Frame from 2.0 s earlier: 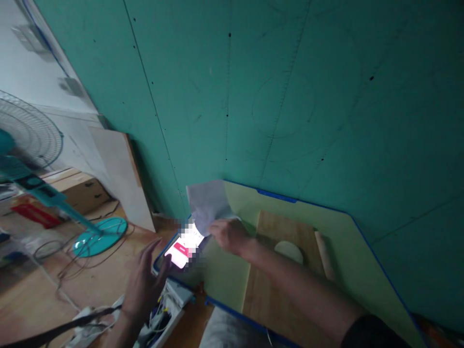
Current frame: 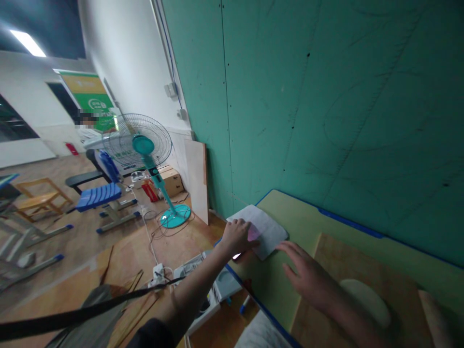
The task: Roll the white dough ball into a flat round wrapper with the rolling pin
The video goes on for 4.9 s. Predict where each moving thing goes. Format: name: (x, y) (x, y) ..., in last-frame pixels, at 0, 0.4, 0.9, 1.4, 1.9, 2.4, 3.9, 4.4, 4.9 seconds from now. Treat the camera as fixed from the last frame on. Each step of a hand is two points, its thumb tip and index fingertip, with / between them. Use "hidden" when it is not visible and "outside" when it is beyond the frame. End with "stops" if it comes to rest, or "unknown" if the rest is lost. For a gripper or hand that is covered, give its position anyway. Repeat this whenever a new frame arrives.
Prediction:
white paper sheet: (260, 229) (259, 230) (270, 229) (269, 225) (296, 226) outside hidden hidden hidden
smartphone with lit screen: (242, 248) (241, 242) (228, 223) (232, 230) (243, 234) (238, 237) stops
left hand: (259, 243)/(251, 228) (246, 253)/(238, 224) (229, 233)/(222, 221) (234, 241)/(225, 226) (243, 244)/(236, 224) outside unknown
right hand: (286, 263)/(272, 247) (267, 257)/(262, 238) (272, 254)/(274, 247) (259, 252)/(269, 239) (307, 245)/(301, 250) outside unknown

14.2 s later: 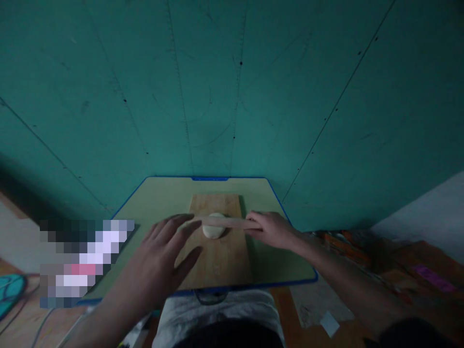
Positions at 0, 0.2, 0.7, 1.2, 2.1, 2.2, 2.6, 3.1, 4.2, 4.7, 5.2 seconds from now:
wooden rolling pin: (226, 222) (219, 229) (215, 224) (217, 225) (215, 220) (214, 221) (213, 220) (212, 220) (219, 231) (220, 218) (220, 218)
left hand: (193, 247)/(191, 223) (192, 234)/(197, 224) (199, 228)/(198, 227) (202, 226)/(204, 222) (213, 224)/(200, 222) (212, 226)/(199, 224) (211, 227)/(197, 224) (208, 226)/(195, 223) (208, 233)/(200, 228) (205, 198)/(201, 194) (196, 201)/(196, 207)
right hand: (246, 233)/(247, 229) (234, 235)/(235, 227) (226, 224)/(233, 222) (230, 227)/(234, 226) (223, 224)/(227, 225) (225, 226)/(228, 228) (216, 221)/(227, 229) (212, 221)/(221, 229) (240, 219)/(238, 222) (241, 199)/(238, 200) (241, 198)/(237, 201)

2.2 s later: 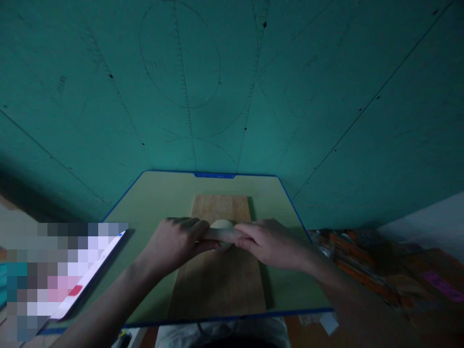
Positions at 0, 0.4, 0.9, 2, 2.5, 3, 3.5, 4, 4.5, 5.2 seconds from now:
wooden rolling pin: (221, 234) (219, 234) (219, 233) (225, 241) (226, 224) (226, 224) (225, 224) (224, 230) (222, 224) (220, 215)
left hand: (219, 244)/(202, 236) (217, 245)/(200, 236) (213, 242)/(197, 234) (212, 244)/(203, 237) (209, 201)/(204, 195) (199, 204)/(199, 209) (200, 208)/(199, 213) (198, 226)/(196, 232) (198, 217)/(201, 221) (194, 207)/(199, 206)
right hand: (234, 241)/(237, 242) (224, 236)/(236, 244) (219, 236)/(229, 244) (249, 227)/(247, 229) (250, 202)/(246, 203) (251, 203)/(246, 205) (250, 206)/(244, 206) (250, 225)/(245, 228) (245, 213)/(244, 211) (246, 207)/(242, 207)

